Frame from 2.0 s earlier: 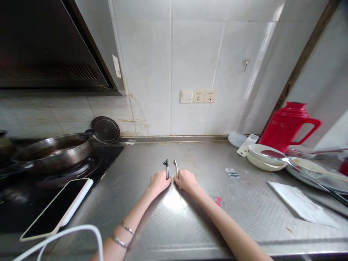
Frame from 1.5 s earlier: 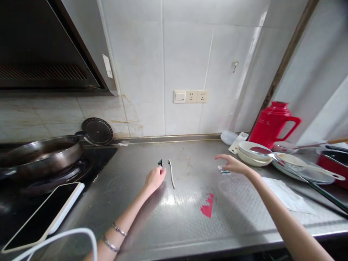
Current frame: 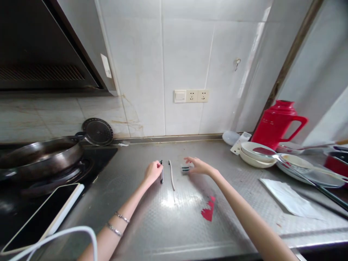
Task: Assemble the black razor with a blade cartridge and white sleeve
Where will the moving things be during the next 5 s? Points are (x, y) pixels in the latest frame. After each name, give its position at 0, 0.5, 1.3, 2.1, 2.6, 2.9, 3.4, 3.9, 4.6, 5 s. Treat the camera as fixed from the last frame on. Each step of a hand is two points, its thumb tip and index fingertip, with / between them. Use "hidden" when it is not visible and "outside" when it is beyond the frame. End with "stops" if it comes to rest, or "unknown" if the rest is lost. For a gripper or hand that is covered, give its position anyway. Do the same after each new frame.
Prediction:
black razor handle: (162, 173) (162, 173) (160, 172) (157, 169) (155, 168) (156, 169) (161, 166) (163, 164) stops
white toothbrush: (172, 175) (172, 175) (172, 175) (172, 175) (172, 175) (172, 175) (172, 175) (171, 173) (181, 140) (175, 151)
small teal razor cartridge: (160, 163) (160, 163) (158, 160) (160, 160) (152, 159) (144, 150) stops
teal and black blade cartridge: (185, 168) (178, 169) stops
teal and black blade cartridge: (185, 170) (178, 172) stops
clear plastic blade cover: (185, 165) (180, 165) (191, 162) (190, 162) (191, 162) (191, 162) (190, 162) hidden hidden hidden
left hand: (161, 166)/(161, 169) (159, 169)/(158, 171) (162, 165)/(161, 169) (158, 159)/(159, 166) (157, 158)/(158, 165) (158, 158)/(160, 165) (163, 160)/(164, 160) (167, 160)/(164, 159) (167, 161)/(167, 160) (167, 161)/(168, 160)
right hand: (191, 172)/(184, 160) (183, 173)/(177, 161) (195, 158)/(192, 159) (194, 158)/(191, 159) (194, 158)/(191, 159) (194, 158)/(191, 159) (190, 159)/(190, 162) (171, 178)/(174, 183) (182, 141)/(182, 144) (175, 151)/(180, 152)

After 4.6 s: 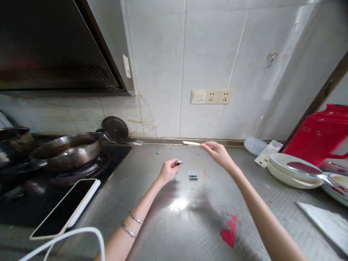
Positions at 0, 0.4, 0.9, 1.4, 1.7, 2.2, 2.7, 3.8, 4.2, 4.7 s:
black razor handle: (177, 166) (176, 166) (177, 166) (178, 166) (179, 166) (182, 161) (181, 159) (172, 152) (172, 154) (177, 157)
white toothbrush: (200, 145) (192, 157) (195, 156) (195, 155) (194, 155) (199, 151) hidden (192, 143) (192, 146) (195, 147)
left hand: (182, 166)/(182, 165) (182, 166)/(183, 165) (182, 166)/(184, 164) (182, 166)/(183, 165) (183, 166)/(184, 165) (187, 162)/(187, 161) (187, 158)/(187, 158) (177, 151)/(175, 151) (178, 154)/(176, 153) (183, 157)/(181, 157)
right hand: (202, 147)/(200, 150) (193, 157)/(197, 158) (196, 157)/(199, 160) (196, 156)/(200, 159) (194, 156)/(199, 159) (202, 152)/(205, 155) unknown

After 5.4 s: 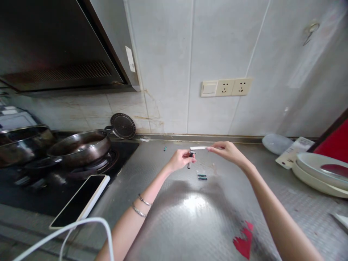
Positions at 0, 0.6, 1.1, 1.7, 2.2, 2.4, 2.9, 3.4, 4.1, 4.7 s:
white toothbrush: (208, 148) (210, 148) (213, 137) (207, 157) (205, 160) (199, 169) (202, 162) (197, 170) (199, 169) (200, 165)
left hand: (195, 160)/(194, 160) (196, 160)/(195, 160) (195, 157)/(194, 156) (188, 151)/(191, 155) (190, 154)/(192, 155) (190, 154)/(191, 155) (190, 153)/(191, 154) (190, 153)/(191, 155) (191, 154)/(193, 156) (194, 157)/(193, 157)
right hand: (209, 149)/(212, 154) (210, 150)/(213, 154) (213, 140)/(217, 148) (207, 155)/(205, 162) (203, 162)/(201, 171) (199, 163)/(198, 173) stops

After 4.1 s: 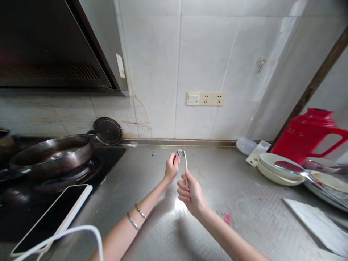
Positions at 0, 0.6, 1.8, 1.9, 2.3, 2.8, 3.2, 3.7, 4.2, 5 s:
black razor handle: (176, 157) (179, 157) (179, 157) (176, 158) (177, 160) (178, 160) (181, 170) (182, 171) (182, 169) (178, 166)
white toothbrush: (186, 170) (187, 167) (201, 148) (199, 149) (197, 154) (198, 155) (198, 154) (195, 155) (198, 154) (188, 156)
left hand: (179, 157)/(180, 159) (182, 160)/(181, 160) (183, 159)/(185, 159) (183, 158)/(184, 158) (183, 157)/(179, 168) (186, 159)/(181, 169) (192, 164)/(181, 172) (195, 168)/(182, 172) (193, 164)/(184, 171) (183, 162)/(180, 169)
right hand: (187, 166)/(185, 176) (185, 164)/(184, 175) (199, 144)/(209, 155) (197, 145)/(206, 156) (196, 149)/(202, 159) (196, 150)/(201, 160) (198, 150)/(201, 160) (196, 150)/(202, 158) (197, 149)/(202, 159) (191, 151)/(197, 159)

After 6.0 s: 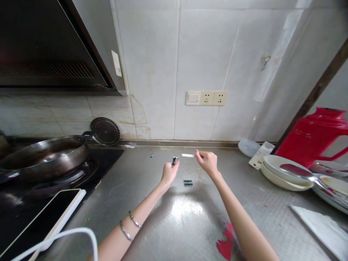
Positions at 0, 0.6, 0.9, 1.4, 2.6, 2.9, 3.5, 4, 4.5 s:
black razor handle: (173, 164) (172, 167) (172, 167) (172, 163) (177, 164) (173, 164) (174, 174) (169, 161) (176, 167)
white toothbrush: (196, 156) (190, 160) (188, 160) (183, 159) (183, 181) (186, 188) (193, 182) (202, 174) hidden
left hand: (179, 161)/(176, 171) (179, 164)/(173, 172) (179, 164)/(174, 172) (178, 161)/(175, 169) (183, 162)/(178, 174) (180, 161)/(173, 171) (183, 167)/(173, 178) (176, 158)/(171, 168) (184, 159)/(180, 165)
right hand: (196, 151)/(200, 161) (190, 153)/(198, 163) (188, 153)/(198, 163) (183, 156)/(182, 163) (181, 181)/(181, 189) (186, 188)/(182, 195) (192, 184)/(197, 195) (200, 174)/(205, 185) unknown

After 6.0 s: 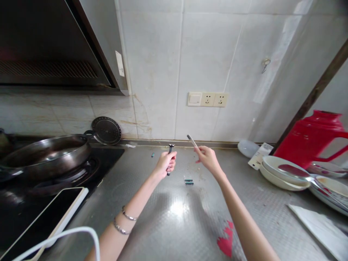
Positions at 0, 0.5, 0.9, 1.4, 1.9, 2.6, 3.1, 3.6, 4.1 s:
black razor handle: (170, 159) (173, 162) (174, 163) (174, 164) (174, 165) (171, 162) (170, 159) (174, 157) (181, 158)
white toothbrush: (197, 149) (184, 196) stops
teal and black blade cartridge: (189, 181) (188, 180) (188, 180) (188, 180) (188, 180) (187, 170) (182, 153) (185, 145) (182, 147)
left hand: (178, 153)/(174, 158) (182, 156)/(178, 161) (182, 158)/(178, 163) (182, 159)/(178, 164) (182, 160)/(178, 165) (181, 157)/(179, 162) (182, 155)/(181, 159) (177, 152)/(182, 155) (185, 160)/(185, 162)
right hand: (195, 148)/(193, 152) (183, 186)/(184, 188) (186, 179)/(189, 182) (190, 180)/(189, 181) (191, 180)/(189, 182) (190, 170)/(188, 172) (187, 156)/(182, 153) (190, 149)/(187, 146) (188, 150)/(184, 148)

